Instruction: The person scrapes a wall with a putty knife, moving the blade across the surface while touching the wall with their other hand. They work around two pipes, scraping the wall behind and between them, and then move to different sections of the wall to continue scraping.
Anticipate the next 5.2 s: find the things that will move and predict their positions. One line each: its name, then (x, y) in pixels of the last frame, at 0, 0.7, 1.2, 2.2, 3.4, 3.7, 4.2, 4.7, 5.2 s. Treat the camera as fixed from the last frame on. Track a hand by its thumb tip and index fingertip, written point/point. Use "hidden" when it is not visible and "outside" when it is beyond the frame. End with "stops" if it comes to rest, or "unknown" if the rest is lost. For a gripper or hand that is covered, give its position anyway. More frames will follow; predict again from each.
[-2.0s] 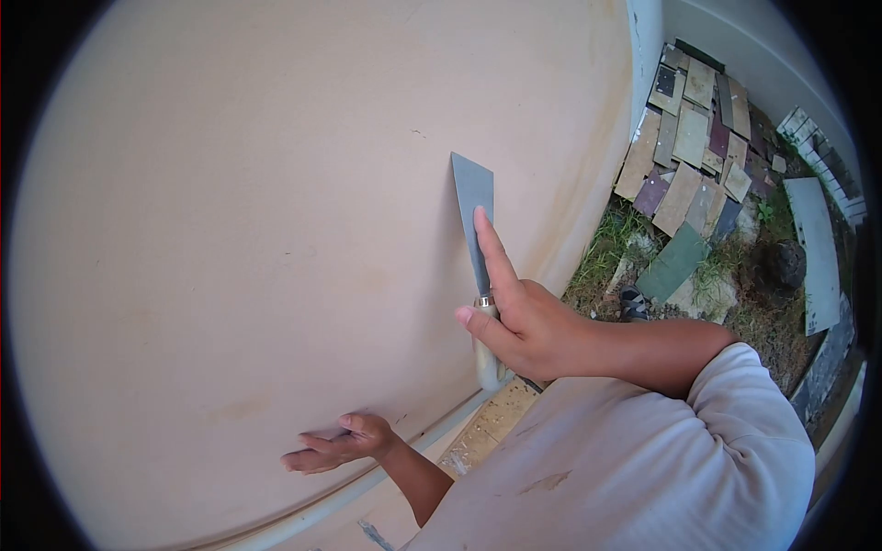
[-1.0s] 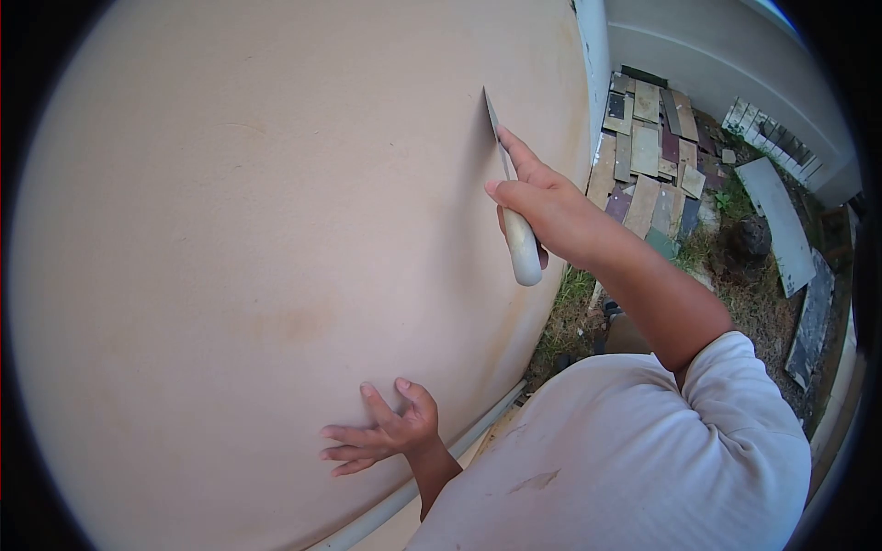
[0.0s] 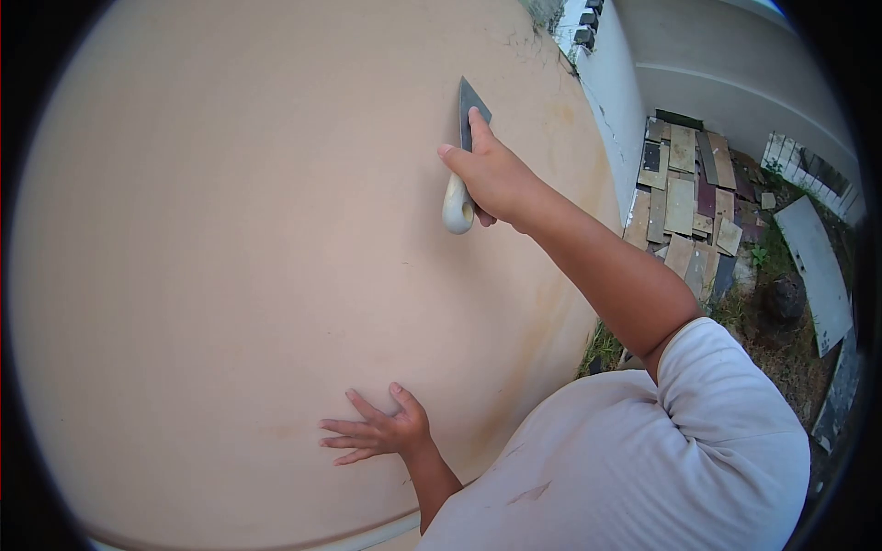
metal putty knife with pale handle: (466, 145) (516, 87) (535, 179) (564, 136) (581, 165) (581, 133) (584, 153) (568, 231) (532, 308)
right hand: (445, 166)/(481, 134) (509, 82)/(530, 71) (531, 174)/(543, 153) (556, 135)/(564, 126) (574, 160)/(585, 160) (577, 128)/(581, 129) (581, 145)/(576, 147) (561, 222)/(573, 224) (529, 336)/(537, 295)

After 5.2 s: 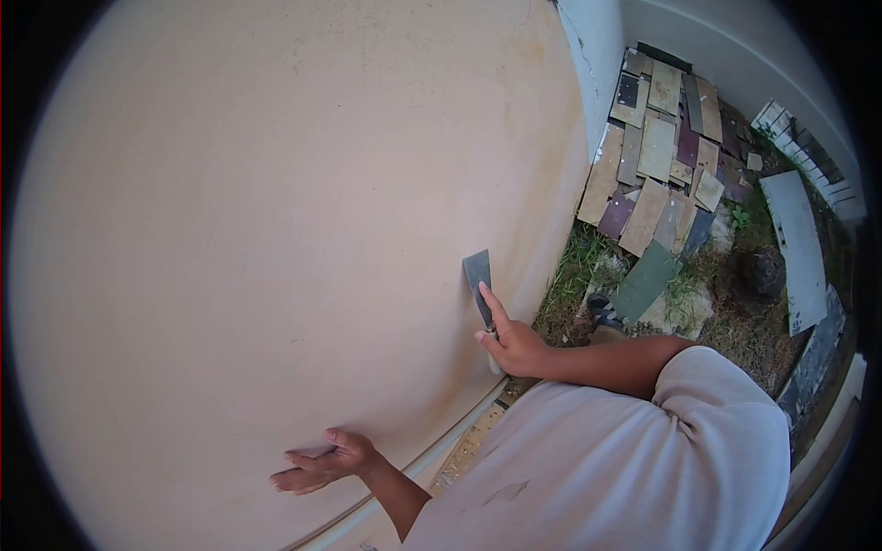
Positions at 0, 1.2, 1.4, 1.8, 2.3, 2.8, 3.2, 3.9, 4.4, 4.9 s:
metal putty knife with pale handle: (484, 300) (434, 416) (464, 372) (457, 384) (486, 377) (480, 360) (446, 386) (405, 427) (414, 463) (398, 476)
left hand: (323, 430)/(281, 451) (318, 474)/(287, 479) (320, 474)/(290, 478) (318, 476)/(285, 484) (320, 474)/(291, 479) (333, 503)/(310, 520) (346, 487)/(326, 495) (418, 486)/(394, 476) (408, 466)/(417, 450) (409, 478)/(401, 475)
right hand: (481, 336)/(490, 282) (424, 437)/(440, 398) (453, 380)/(476, 355) (454, 383)/(463, 365) (480, 379)/(482, 361) (494, 363)/(496, 357) (453, 392)/(465, 380) (414, 437)/(430, 424) (415, 484)/(396, 482) (267, 488)/(258, 495)

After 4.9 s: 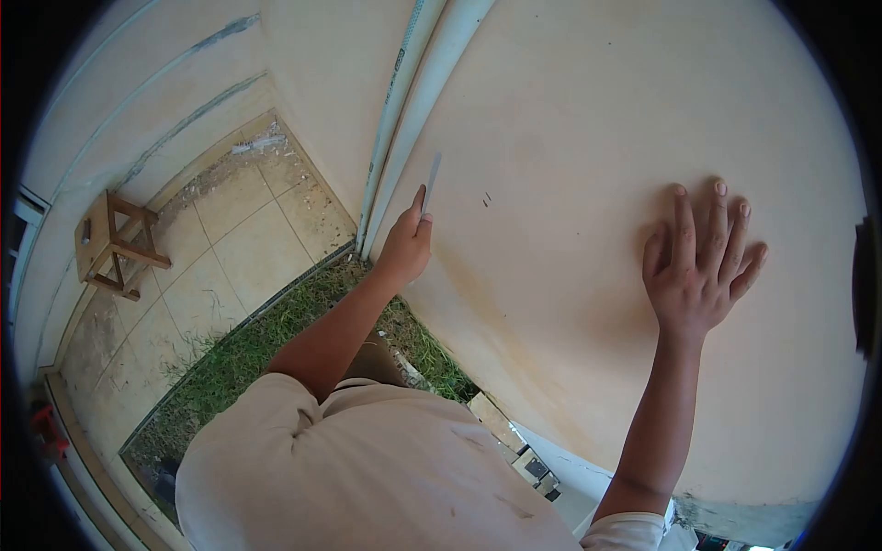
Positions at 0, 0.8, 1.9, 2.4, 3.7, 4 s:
metal putty knife with pale handle: (430, 193) (468, 130) (464, 220) (408, 320) hidden (360, 267)
left hand: (430, 215)/(421, 191) (488, 137)/(461, 111) (475, 238)/(461, 204) (411, 326)/(416, 317) unknown
right hand: (683, 228)/(682, 189) (690, 218)/(685, 201) (685, 222)/(686, 205) (685, 206)/(690, 187) unknown

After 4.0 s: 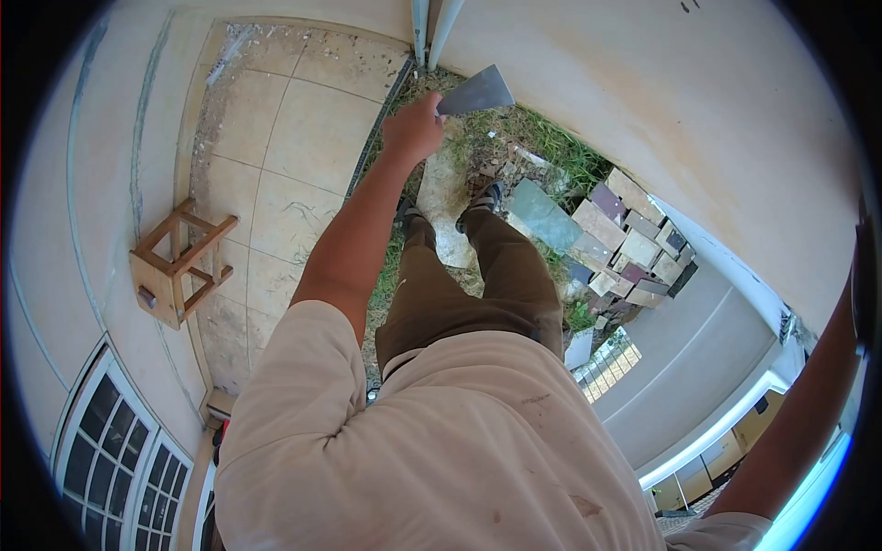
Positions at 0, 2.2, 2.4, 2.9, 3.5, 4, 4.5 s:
metal putty knife with pale handle: (466, 98) hidden hidden hidden (537, 10) outside outside

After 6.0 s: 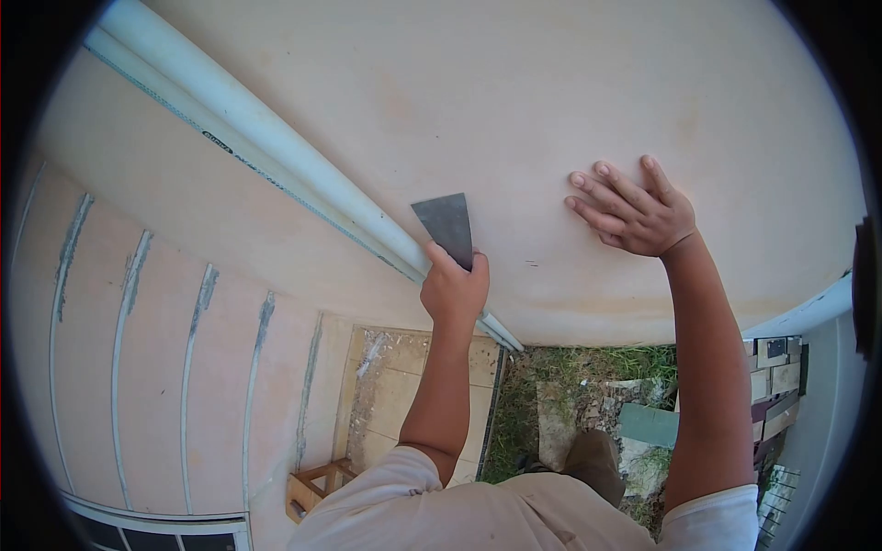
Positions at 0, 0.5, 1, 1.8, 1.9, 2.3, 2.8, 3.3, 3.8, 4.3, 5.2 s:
metal putty knife with pale handle: (451, 237) (485, 332) (447, 253) (431, 233) (424, 228) (457, 254) (485, 281) (507, 288) (527, 272) (535, 25) hidden
left hand: (478, 257)/(442, 251) (495, 334)/(495, 333) (444, 253)/(462, 261) (423, 231)/(460, 259) (421, 231)/(461, 261) (452, 254)/(483, 286) (489, 277)/(500, 307) (513, 293)/(518, 294) (534, 294)/(530, 285) (462, 100)/(426, 22) (480, 33)/outside
right hand: (600, 220)/(572, 195) (603, 211)/(587, 191) (606, 211)/(598, 197) (604, 207)/(598, 197) (603, 206)/(597, 196) (602, 209)/(598, 197) (604, 208)/(597, 198) (604, 206)/(599, 199) (606, 222)/(594, 195) (592, 190)/(610, 85) unknown

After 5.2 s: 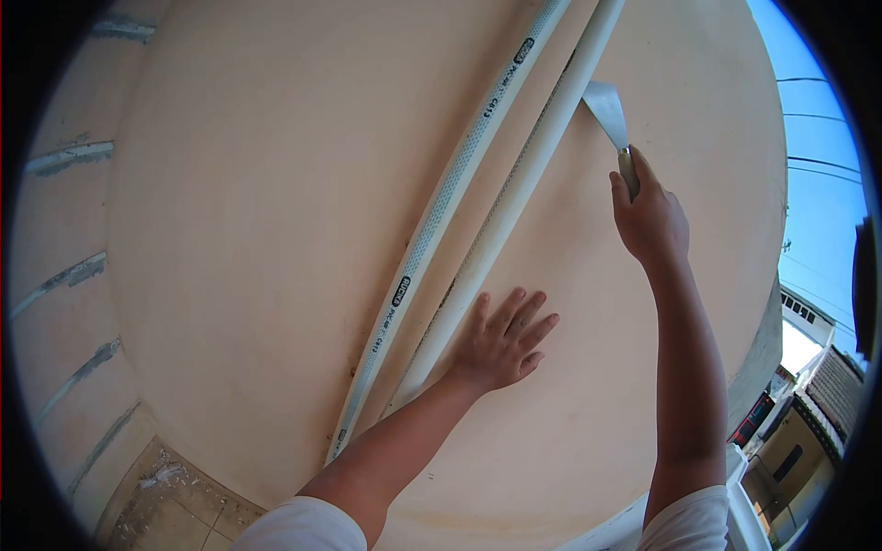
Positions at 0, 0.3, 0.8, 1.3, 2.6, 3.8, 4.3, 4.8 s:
metal putty knife with pale handle: (615, 131) (583, 105) (553, 70) (662, 123) (698, 132) (634, 365) (706, 307) (717, 308)
left hand: (540, 354)/(557, 313) (537, 357)/(555, 317) (536, 356)/(551, 318) (534, 355)/(555, 321) (537, 353)/(556, 321) (531, 353)/(554, 324) (586, 311)/(611, 274) unknown
right hand: (620, 171)/(634, 152) (589, 140)/(598, 115) (584, 120)/(589, 96) (673, 145)/(679, 159) (698, 163)/(704, 150) (621, 407)/(644, 375) (691, 353)/(702, 330) (704, 349)/(714, 327)

